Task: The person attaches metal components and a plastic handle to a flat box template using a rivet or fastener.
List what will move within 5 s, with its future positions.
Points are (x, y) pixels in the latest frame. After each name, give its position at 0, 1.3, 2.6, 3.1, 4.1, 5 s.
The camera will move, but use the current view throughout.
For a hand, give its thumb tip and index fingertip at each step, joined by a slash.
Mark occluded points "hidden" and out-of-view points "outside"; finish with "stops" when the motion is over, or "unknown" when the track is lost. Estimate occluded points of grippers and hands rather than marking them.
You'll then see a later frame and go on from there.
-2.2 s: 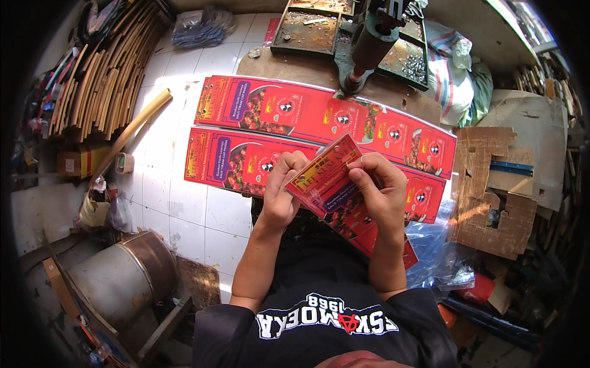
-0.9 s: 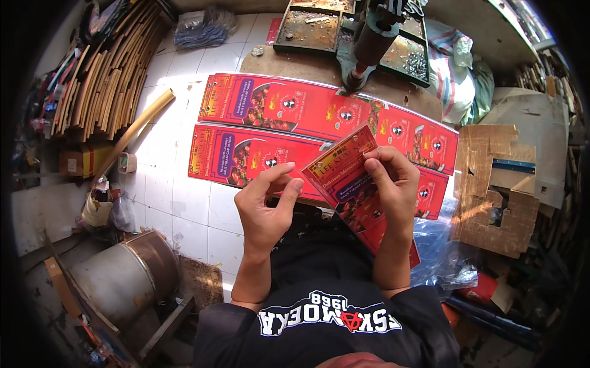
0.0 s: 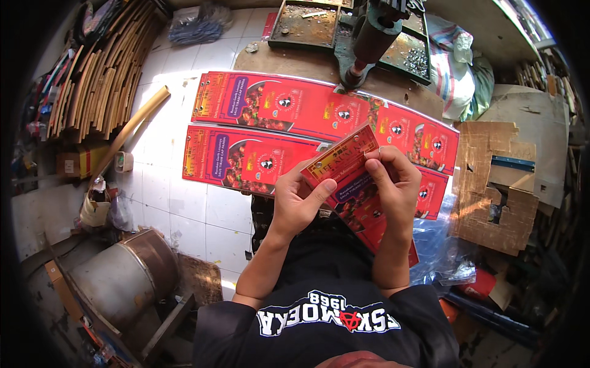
red printed card with grey back: (360, 195) (349, 184) (349, 189) (350, 193) (360, 201) (360, 203)
small bent metal wire hook: (372, 156) (332, 172) (344, 168) (360, 171) (374, 173) (374, 173)
left hand: (331, 181)/(330, 158) (330, 186)/(321, 153) (326, 185)/(316, 153) (323, 187)/(314, 159) (321, 183)/(324, 170) (320, 187)/(316, 178)
right hand: (368, 161)/(369, 156) (331, 180)/(332, 172) (337, 178)/(342, 171) (347, 181)/(356, 172) (368, 180)/(370, 178) (367, 183)/(369, 179)

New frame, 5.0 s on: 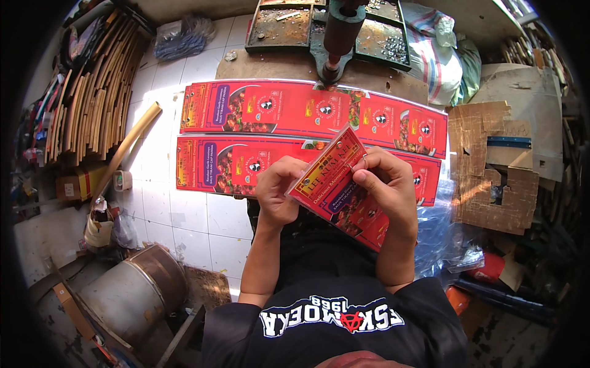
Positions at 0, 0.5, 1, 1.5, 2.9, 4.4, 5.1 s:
red printed card with grey back: (348, 195) (350, 196) (347, 193) (342, 196) (322, 197) (321, 203) (320, 205)
small bent metal wire hook: (360, 164) (360, 165) (356, 163) (348, 171) (314, 161) (312, 160) (306, 162)
left hand: (305, 183)/(302, 175) (261, 177)/(261, 174) (166, 203)/(152, 201) (284, 184)/(296, 169) (285, 188)/(290, 153) (289, 193)/(293, 157) (286, 194)/(290, 159)
right hand: (354, 175)/(355, 171) (354, 175)/(356, 172) (352, 172)/(354, 168) (343, 181)/(346, 175) (310, 168)/(317, 162) (312, 165)/(319, 166) (307, 166)/(315, 167)

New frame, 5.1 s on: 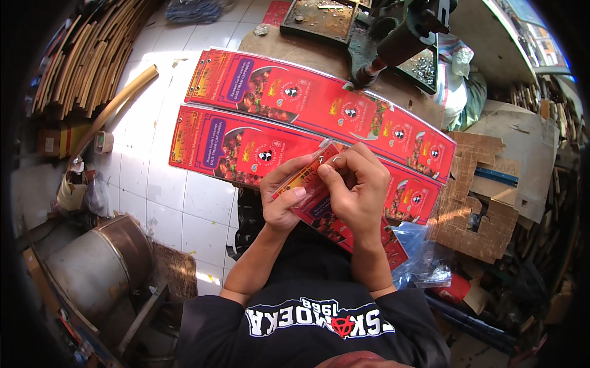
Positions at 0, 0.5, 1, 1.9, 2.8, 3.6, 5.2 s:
red printed card with grey back: (332, 210) (336, 210) (352, 227) (364, 203) (357, 182) (350, 192) (355, 190)
small bent metal wire hook: (326, 162) (339, 161) (376, 238) (391, 209) (367, 188) (346, 196) (354, 196)
left hand: (296, 192)/(306, 155) (299, 186)/(308, 150) (313, 182)/(314, 148) (315, 161)/(342, 128) (320, 186)/(326, 158) (326, 207)/(328, 176) (331, 217)/(329, 178)
right hand: (326, 167)/(335, 170) (337, 166)/(343, 166) (371, 251)/(374, 242) (386, 219)/(386, 216) (354, 193)/(363, 185) (338, 203)/(347, 196) (342, 204)/(353, 200)

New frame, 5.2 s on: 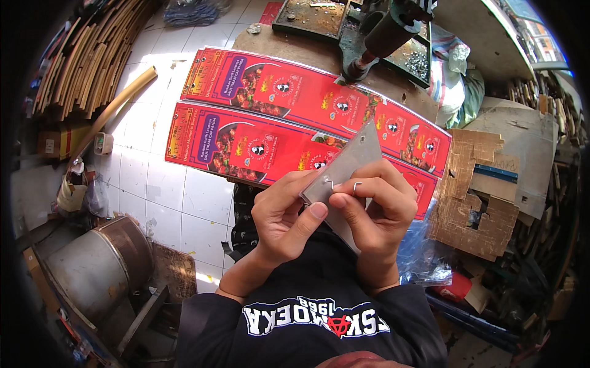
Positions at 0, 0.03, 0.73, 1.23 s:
small bent metal wire hook: (344, 186) (344, 186) (342, 180) (365, 175)
right hand: (331, 194)/(342, 189) (331, 194)/(342, 188) (329, 190)/(342, 182) (349, 186)/(360, 180)

